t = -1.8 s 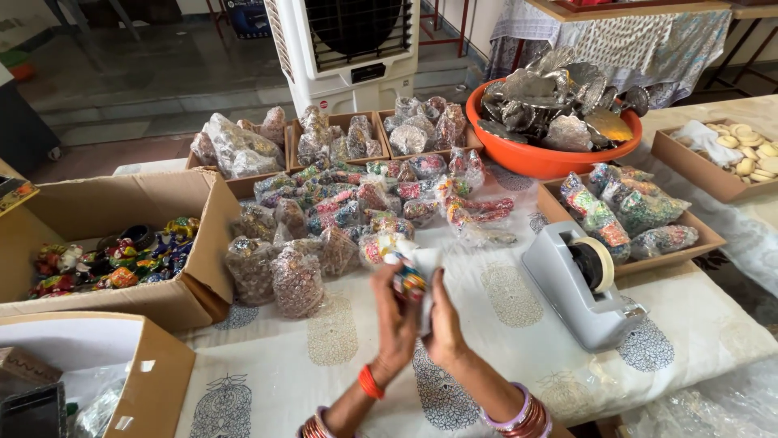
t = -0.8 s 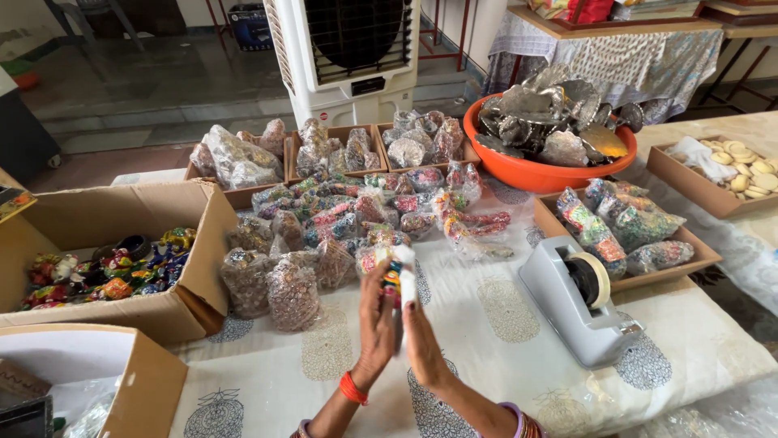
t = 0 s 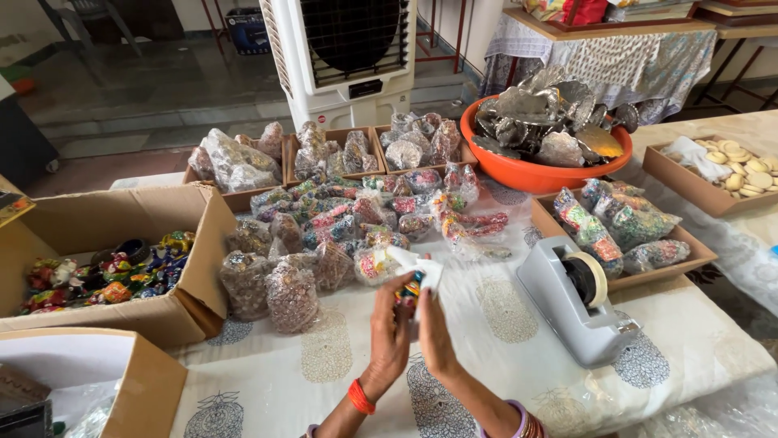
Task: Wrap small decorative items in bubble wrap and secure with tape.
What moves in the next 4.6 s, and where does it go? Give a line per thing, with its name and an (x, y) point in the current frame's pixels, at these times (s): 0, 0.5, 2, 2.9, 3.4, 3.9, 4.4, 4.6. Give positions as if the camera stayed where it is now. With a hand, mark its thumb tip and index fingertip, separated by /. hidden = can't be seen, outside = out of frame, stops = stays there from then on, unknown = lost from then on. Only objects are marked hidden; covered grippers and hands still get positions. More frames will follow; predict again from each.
teal painted elephant figurine: (410, 290) (412, 291) (413, 301) (385, 276) (384, 297) (357, 287) (354, 304) (372, 320)
white wiping cloth: (422, 274) (423, 273) (432, 257) (395, 284) (404, 304) (373, 301) (371, 295) (379, 304)
left hand: (407, 298)/(411, 276) (409, 298)/(416, 275) (410, 295)/(415, 279) (382, 287)/(384, 270) (377, 280)/(380, 270) (347, 273)/(354, 262) (347, 271)/(365, 267) (364, 275)/(384, 272)
right hand: (434, 293)/(425, 271) (437, 287)/(431, 263) (430, 275)/(432, 249) (381, 326)/(391, 277) (415, 296)/(392, 291) (383, 321)/(372, 286) (383, 327)/(380, 282) (384, 324)/(380, 279)

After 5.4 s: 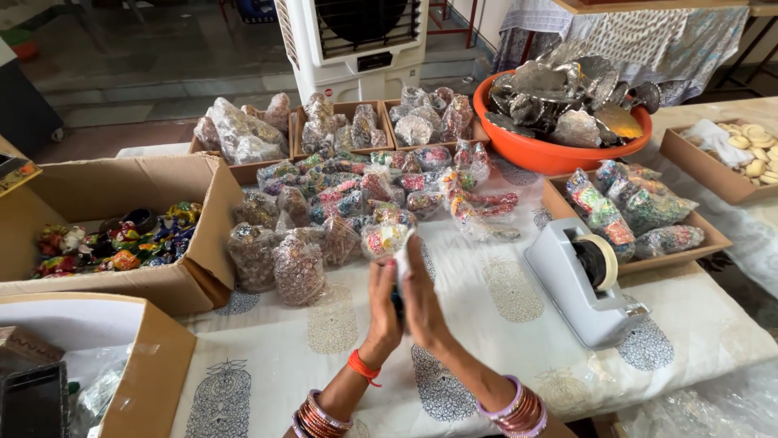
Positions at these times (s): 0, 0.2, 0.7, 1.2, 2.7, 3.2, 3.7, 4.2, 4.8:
teal painted elephant figurine: (396, 299) (376, 259) (373, 269) (372, 273) (413, 275) (428, 283) (412, 293) stops
white wiping cloth: (404, 259) (384, 272) (382, 278) (383, 285) (434, 244) (443, 244) (422, 244) (410, 254) (417, 280)
left hand: (387, 265)/(398, 264) (367, 257)/(375, 262) (370, 263)/(379, 259) (363, 267)/(369, 260) (419, 272)/(415, 256) (436, 284)/(437, 268) (399, 271)/(411, 294) (387, 266)/(403, 267) (391, 266)/(412, 285)
right hand: (416, 273)/(417, 239) (388, 300)/(387, 256) (386, 300)/(389, 260) (390, 303)/(397, 258) (447, 257)/(433, 244) (453, 259)/(454, 225) (423, 267)/(430, 230) (408, 273)/(411, 242) (426, 266)/(422, 245)

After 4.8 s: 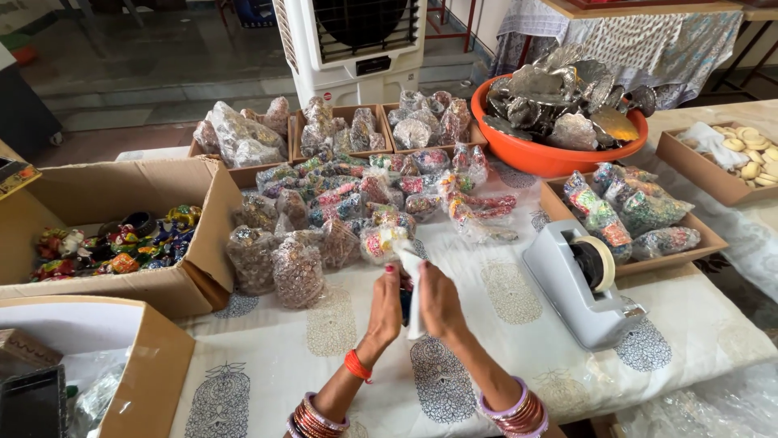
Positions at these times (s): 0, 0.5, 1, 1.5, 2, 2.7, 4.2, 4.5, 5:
teal painted elephant figurine: (405, 297) (400, 303) (401, 296) (402, 289) (408, 294) (413, 293) (409, 296) (415, 288) (412, 268)
white wiping cloth: (413, 282) (405, 261) (397, 266) (449, 271) (441, 290) (416, 285) (431, 315) (430, 317) (457, 283)
left hand: (387, 269)/(408, 288) (383, 270)/(403, 292) (373, 265)/(390, 262) (400, 262)/(404, 261) (421, 294)/(420, 277) (426, 299)/(424, 280) (415, 304)/(417, 288) (421, 298)/(419, 286) (428, 284)/(420, 272)
right hand: (421, 268)/(417, 247) (404, 281)/(406, 244) (393, 293)/(402, 251) (494, 242)/(444, 231) (478, 246)/(415, 245) (450, 276)/(419, 247) (464, 301)/(444, 279) (459, 326)/(455, 284) (467, 269)/(466, 262)

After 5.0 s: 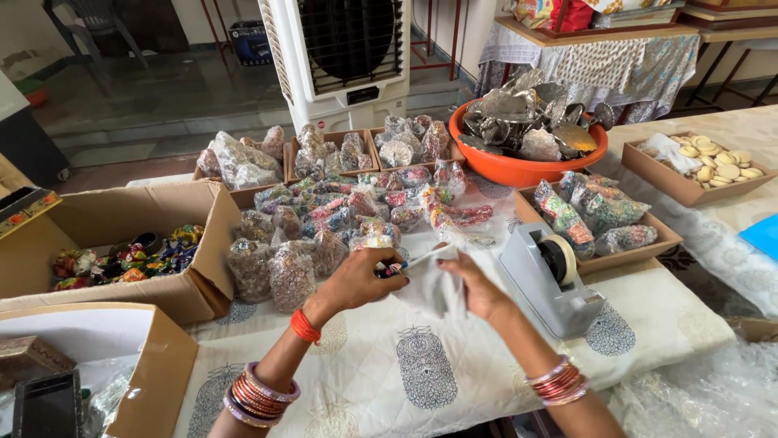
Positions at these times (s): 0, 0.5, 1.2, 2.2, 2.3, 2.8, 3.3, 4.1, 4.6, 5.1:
teal painted elephant figurine: (389, 268) (367, 264) hidden (355, 284) (353, 282) (356, 280) (354, 281) (386, 284) (401, 282) (406, 286)
white wiping cloth: (433, 282) (421, 241) (348, 278) (364, 276) (364, 277) (370, 281) (369, 282) (401, 265) (415, 251) (419, 254)
left hand: (403, 281)/(397, 272) (352, 232)/(376, 244) (329, 248)/(359, 248) (334, 251)/(342, 245) (337, 250)/(354, 263) (347, 245)/(355, 265) (341, 250)/(353, 265) (370, 265)/(382, 274) (380, 268)/(390, 262) (387, 269)/(394, 256)
right hand: (441, 268)/(441, 263) (433, 230)/(421, 228) (342, 300)/(343, 260) (357, 293)/(357, 258) (358, 294)/(358, 257) (361, 301)/(363, 262) (362, 299)/(362, 261) (403, 265)/(389, 258) (420, 253)/(410, 247) (424, 258)/(413, 273)

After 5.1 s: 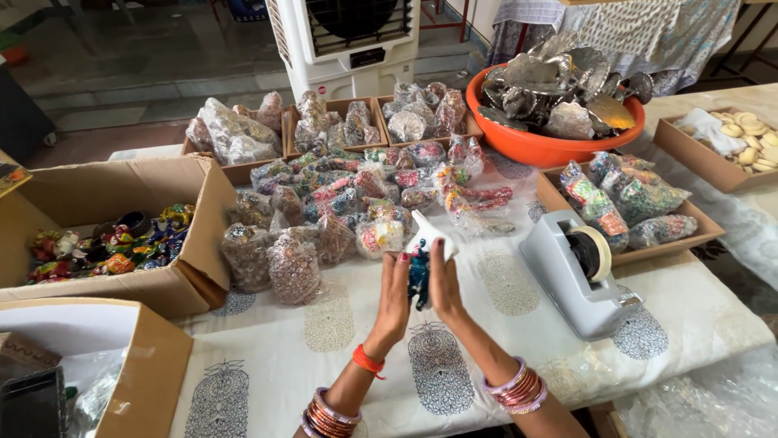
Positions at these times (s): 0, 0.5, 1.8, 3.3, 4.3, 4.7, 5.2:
teal painted elephant figurine: (418, 275) (398, 269) (362, 249) (349, 246) (376, 240) (394, 247) (406, 275)
white wiping cloth: (432, 238) (411, 245) (393, 281) (386, 285) (406, 270) (413, 250) (422, 247)
left hand: (399, 260)/(406, 243) (378, 255)/(397, 256) (377, 253)/(340, 227) (358, 245)/(336, 236) (396, 255)/(360, 227) (392, 251)/(375, 230) (386, 256)/(407, 255)
right hand: (438, 243)/(425, 258) (406, 257)/(415, 220) (393, 296)/(379, 267) (379, 308)/(376, 251) (411, 277)/(400, 247) (416, 270)/(408, 250) (422, 255)/(410, 248)

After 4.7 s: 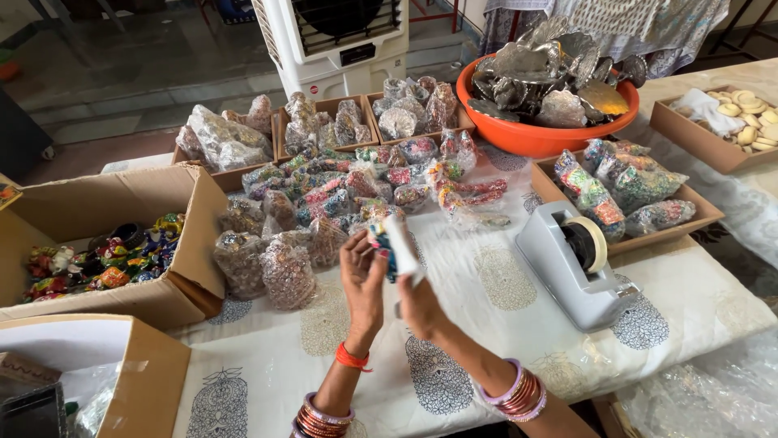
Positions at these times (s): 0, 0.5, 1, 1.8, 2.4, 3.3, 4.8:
teal painted elephant figurine: (383, 249) (397, 276) (399, 275) (410, 278) (396, 271) (369, 267) (370, 253)
white wiping cloth: (404, 251) (413, 247) (419, 255) (427, 243) (413, 238) (385, 273) (396, 251)
left hand: (381, 253)/(364, 233) (376, 258)/(398, 256) (354, 260)/(387, 257) (393, 260)/(404, 258) (378, 262)/(396, 266) (357, 257)/(368, 255) (378, 266)/(372, 249)
right hand: (407, 271)/(400, 251) (412, 255)/(401, 248) (437, 243)/(410, 243) (438, 253)/(415, 239) (408, 252)/(400, 243) (371, 302)/(382, 252) (389, 279)/(401, 233)

